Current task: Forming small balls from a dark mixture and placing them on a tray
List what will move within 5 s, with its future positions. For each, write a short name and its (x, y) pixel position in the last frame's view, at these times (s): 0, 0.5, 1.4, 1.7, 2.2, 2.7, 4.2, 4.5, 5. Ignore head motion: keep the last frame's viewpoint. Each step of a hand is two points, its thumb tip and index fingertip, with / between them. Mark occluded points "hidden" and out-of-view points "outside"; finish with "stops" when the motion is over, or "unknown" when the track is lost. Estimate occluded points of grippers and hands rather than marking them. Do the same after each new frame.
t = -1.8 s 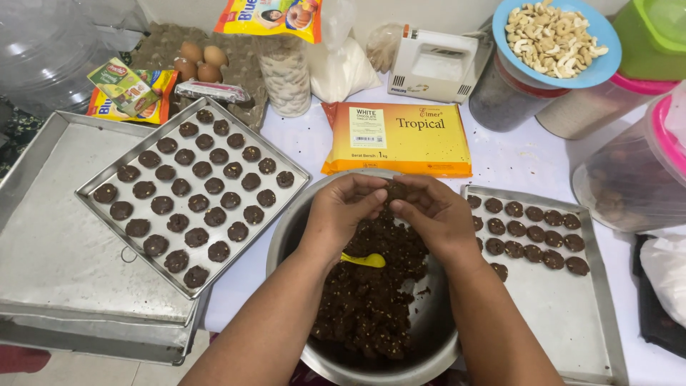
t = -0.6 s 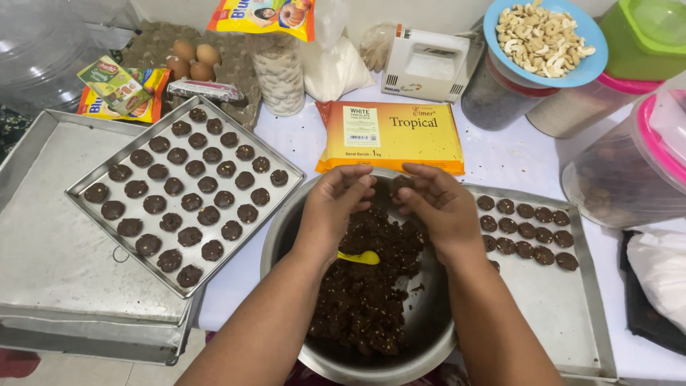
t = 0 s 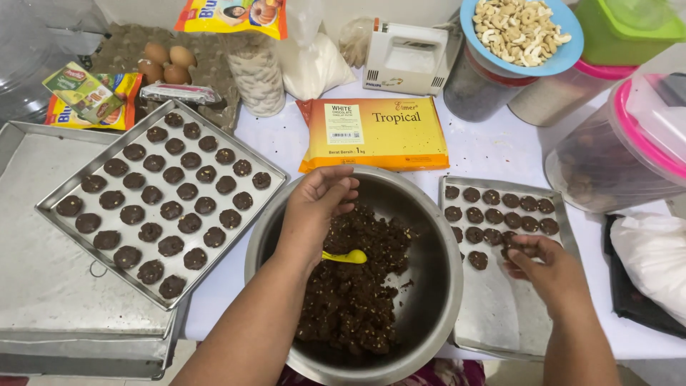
dark chocolate dough ball: (510, 251) (494, 255) (488, 261) stops
left hand: (347, 183)/(351, 172) (345, 184)/(349, 173) (337, 180)/(338, 168) (334, 180)/(334, 162) (334, 180)/(334, 162) (336, 182)/(336, 165) (344, 185)/(345, 170) (356, 194)/(353, 174) (348, 186)/(348, 169)
right hand: (511, 252)/(512, 241) (497, 252)/(500, 240) (464, 208)/(462, 204) (365, 240)/(350, 215) (359, 246)/(351, 222) (359, 226)/(354, 219) (370, 181)/(370, 177) (355, 199)/(355, 177) (363, 195)/(363, 172)

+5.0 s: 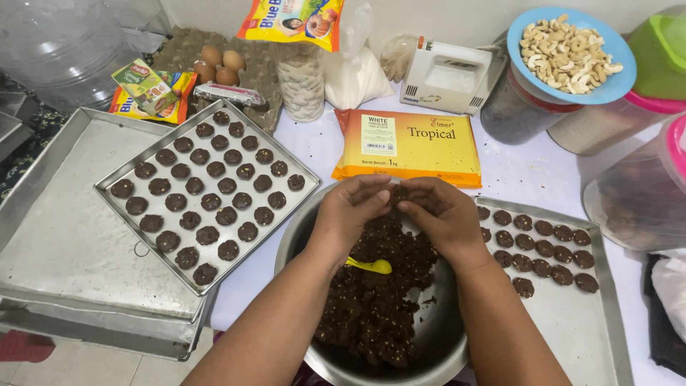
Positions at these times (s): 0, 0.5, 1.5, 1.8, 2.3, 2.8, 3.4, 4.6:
left hand: (389, 194)/(390, 177) (392, 199)/(391, 184) (396, 198)/(398, 185) (402, 199)/(398, 186) (399, 197)/(396, 186) (383, 182)/(387, 177) (394, 194)/(397, 185) (397, 198)/(395, 186)
right hand: (401, 204)/(403, 182) (392, 213)/(398, 190) (393, 213)/(400, 181) (401, 203)/(404, 189) (400, 201)/(404, 188) (409, 197)/(414, 195) (398, 204)/(403, 191) (396, 206)/(399, 183)

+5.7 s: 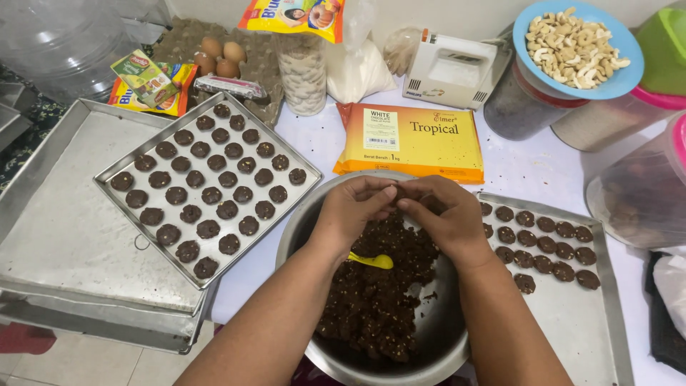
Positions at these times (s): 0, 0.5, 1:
right hand: (395, 200)/(400, 182) (411, 188)/(409, 178) (399, 199)/(402, 180)

